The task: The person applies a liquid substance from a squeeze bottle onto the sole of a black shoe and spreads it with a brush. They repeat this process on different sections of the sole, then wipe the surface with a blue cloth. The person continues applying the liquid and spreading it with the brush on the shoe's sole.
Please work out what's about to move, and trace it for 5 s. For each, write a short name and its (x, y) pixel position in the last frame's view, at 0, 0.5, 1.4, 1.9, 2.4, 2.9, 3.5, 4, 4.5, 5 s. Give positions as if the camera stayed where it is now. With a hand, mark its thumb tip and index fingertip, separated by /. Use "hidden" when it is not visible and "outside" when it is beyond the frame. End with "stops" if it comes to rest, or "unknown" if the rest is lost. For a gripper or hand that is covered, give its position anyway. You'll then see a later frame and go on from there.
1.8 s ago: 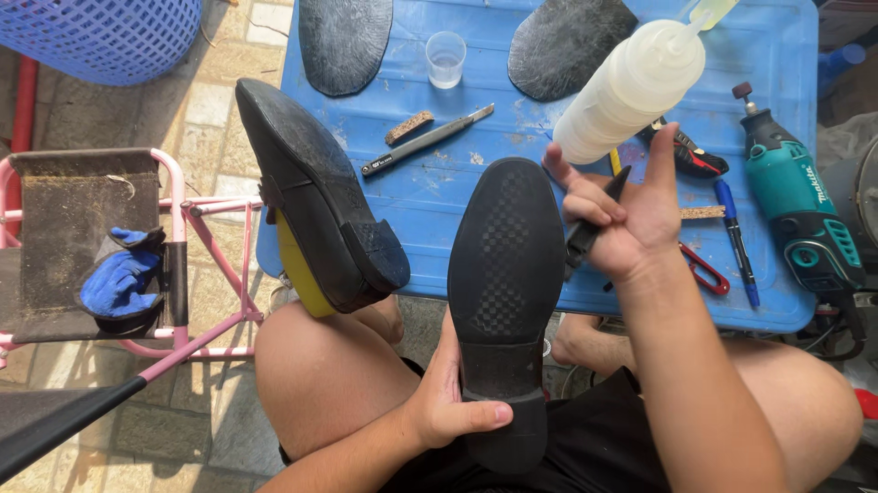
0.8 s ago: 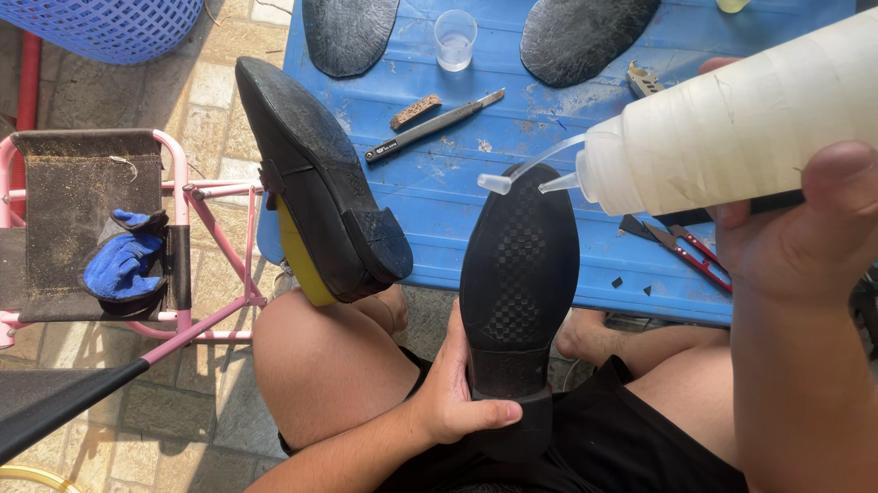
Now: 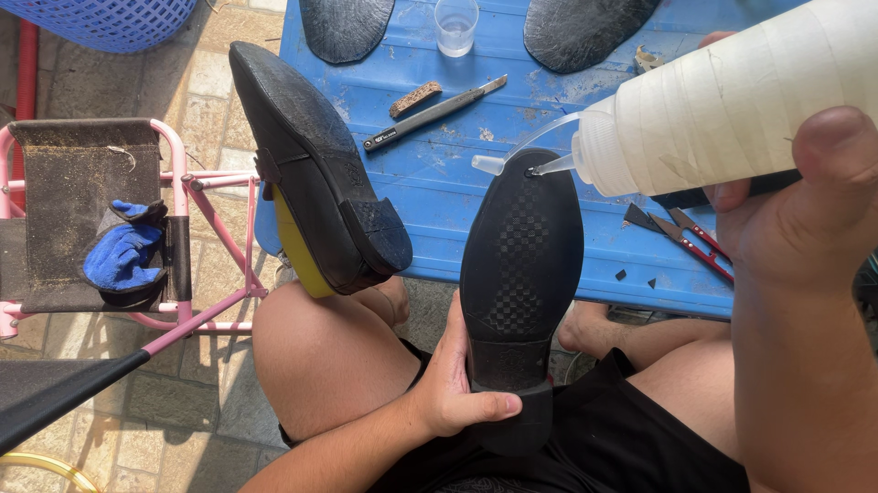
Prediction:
black leather shoe: (517, 304) (516, 304) (511, 300) (508, 299) (506, 299) (492, 299) (480, 302) stops
white squeeze bottle: (741, 107) (750, 127) (746, 192) (731, 224) (707, 207) (675, 101) (658, 83) (678, 231) (663, 257) (654, 196)
black brush: (748, 188) (764, 206) hidden hidden hidden (646, 231) (628, 197) (629, 218) (629, 245) (630, 281)
left hand: (515, 406)/(487, 274) (511, 405)/(488, 274) (509, 401)/(484, 274) (509, 395)/(489, 271) (508, 395)/(489, 275) (484, 385)/(489, 274) (472, 390)/(458, 269) (473, 383)/(458, 267) (475, 382)/(458, 267) (475, 385)/(465, 271)
right hand: (812, 133)/(714, 94) (839, 160)/(727, 106) (836, 227)/(728, 163) (788, 268)/(713, 183) (747, 254)/(696, 176) (772, 87)/(642, 94) (717, 79)/(625, 92) (783, 289)/(679, 189) (696, 294)/(666, 215) (706, 235)/(634, 199)

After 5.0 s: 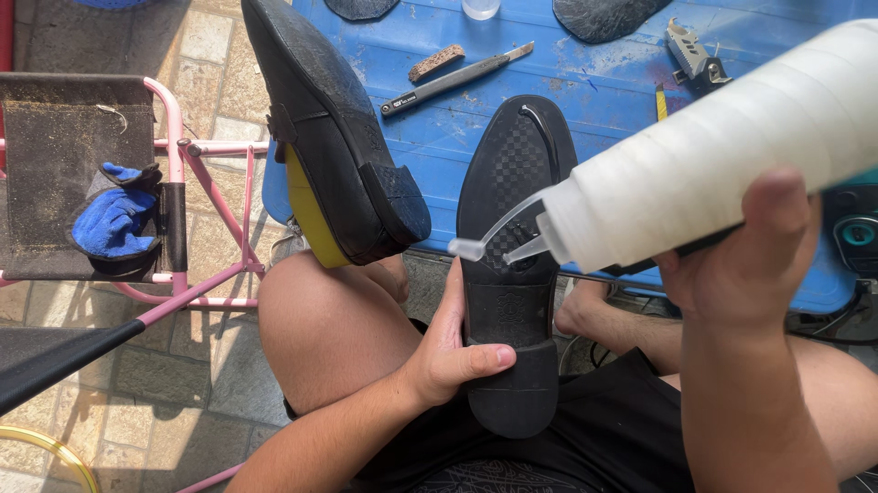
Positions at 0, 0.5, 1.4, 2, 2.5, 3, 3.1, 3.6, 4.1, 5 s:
black leather shoe: (513, 268) (521, 275) (557, 305) (575, 306) (569, 306) (568, 307) (568, 307) (562, 292) stops
white squeeze bottle: (720, 157) (688, 70) (674, 60) stops
black brush: (693, 246) (626, 197) (843, 129) (840, 156) (782, 152) (785, 155) (804, 145) (792, 175) (813, 168) (818, 184)
left hand: (510, 356)/(492, 242) (510, 362)/(499, 234) (533, 392)/(525, 267) (564, 378)/(543, 269) (548, 376)/(536, 272) (548, 376)/(534, 274) (550, 376)/(534, 270) (556, 368)/(535, 262) stops
right hand: (794, 193)/(698, 160) (706, 74)/(633, 93) outside/(867, 134) (803, 170)/(822, 145) (746, 164)/(752, 151) (754, 164)/(766, 150) (767, 152)/(787, 137) (768, 173)/(789, 156) (789, 160)/(811, 144) (783, 175)/(813, 159)

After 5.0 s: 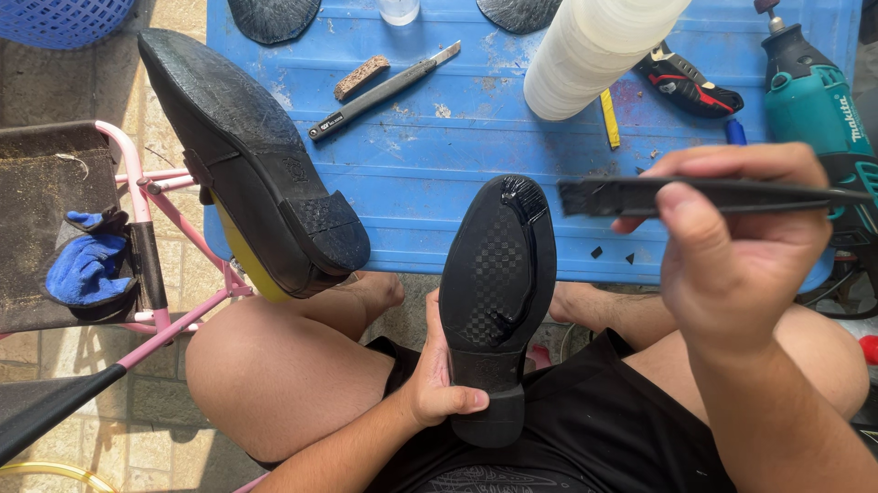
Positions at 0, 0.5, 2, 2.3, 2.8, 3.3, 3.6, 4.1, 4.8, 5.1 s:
black leather shoe: (494, 311) (493, 311) (484, 308) (483, 308) (482, 307) (480, 307) (481, 307) (483, 304) (496, 283) (487, 274)
black brush: (707, 197) (673, 229) (652, 219) (629, 237) (659, 249) (652, 289) (662, 285) (732, 232) (654, 247) (659, 265)
left hand: (488, 395)/(472, 281) (488, 394)/(470, 282) (495, 393)/(465, 286) (490, 394)/(468, 288) (488, 394)/(460, 283) (487, 393)/(459, 279) (488, 393)/(461, 285) (499, 413)/(514, 322) (526, 378)/(532, 290) (516, 352)/(517, 285)
right hand: (671, 190)/(700, 170) (637, 220)/(664, 205) (620, 212)/(640, 206) (606, 225)/(629, 219) (623, 240)/(654, 224) (627, 266)/(656, 269) (637, 268)/(667, 260) (754, 233)/(748, 221) (638, 235)/(653, 221) (643, 258)/(662, 240)

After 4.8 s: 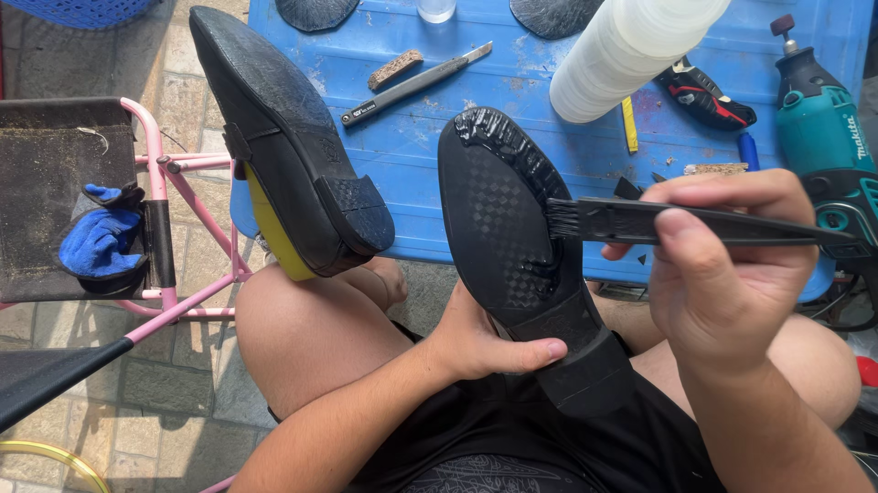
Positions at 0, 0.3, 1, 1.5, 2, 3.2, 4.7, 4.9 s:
black brush: (693, 226) (695, 244) (683, 225) (698, 184) (711, 229) (713, 246) (641, 314) (688, 324)
left hand: (555, 353)/(562, 272) (544, 330)/(545, 269) (548, 332)/(548, 266) (547, 331)/(549, 269) (543, 324)/(547, 266) stops
right hand: (678, 214)/(693, 202) (681, 237)/(699, 221) (664, 212)/(687, 203) (670, 175)/(687, 170) (681, 214)/(712, 196) (671, 238)/(702, 219) (593, 315)/(612, 281) (615, 302)/(638, 273)

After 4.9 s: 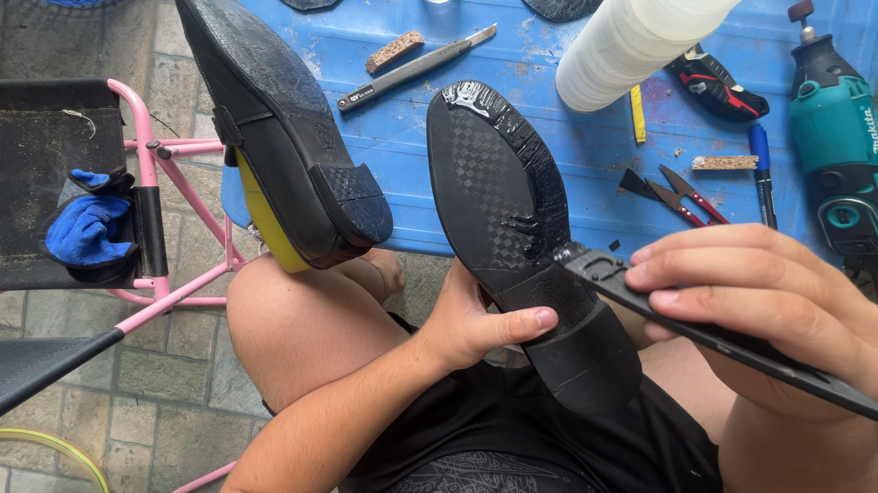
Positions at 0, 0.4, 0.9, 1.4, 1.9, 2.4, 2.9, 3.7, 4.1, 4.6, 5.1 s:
black leather shoe: (523, 248) (521, 248) (534, 251) (519, 262) (513, 288) (514, 286) (514, 286) (508, 280) (493, 289) (506, 324) (509, 289)
black brush: (707, 329) (711, 322) (698, 278) (619, 300) (725, 239) (617, 204) (572, 179) (647, 248) (739, 230) (590, 324) (693, 265)
left hand: (546, 319)/(548, 256) (545, 320)/(549, 259) (562, 323)/(520, 222) (550, 338)/(498, 223) (512, 358)/(485, 232) (518, 352)/(477, 225) (517, 354)/(476, 222) (514, 344)/(477, 227) (474, 351)/(477, 232) (445, 353)/(530, 297) (486, 339)/(514, 236)
right hand: (627, 303)/(653, 273) (645, 298)/(679, 279) (624, 243)/(677, 224) (563, 257)/(602, 240) (655, 230)/(706, 213) (536, 169)/(551, 150) (536, 160)/(557, 139) (569, 216)/(590, 196) (805, 206)/(766, 222) (579, 341)/(566, 263) (716, 234)/(667, 243)

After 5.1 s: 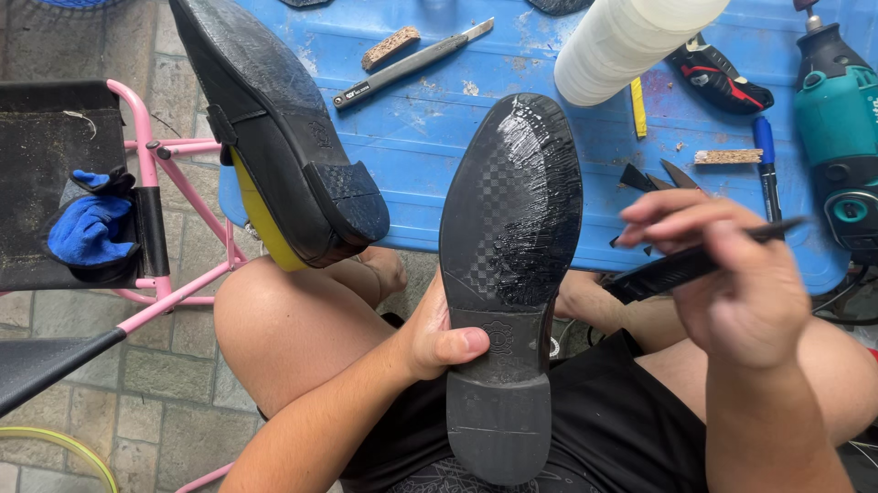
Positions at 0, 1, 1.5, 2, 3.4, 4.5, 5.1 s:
black leather shoe: (505, 288) (536, 322) (564, 274) (611, 234) (456, 153) (484, 143) (483, 145)
white squeeze bottle: (631, 40) (631, 40) (631, 40) (631, 40) outside (716, 118) (731, 104)
black brush: (693, 262) (580, 363) (582, 385) (629, 393) (685, 122) (791, 192) (815, 178)
left hand: (481, 338)/(510, 233) (487, 284)/(515, 276) (492, 352)/(480, 332) (478, 290)/(460, 210) (380, 138)/(486, 129) (420, 138)/(514, 145) (421, 138)/(503, 137)
right hand: (716, 230)/(666, 239) (598, 303)/(561, 270) (632, 331)/(607, 297) (713, 377)/(670, 344) outside (679, 183)/(753, 59) (719, 159)/(746, 53)

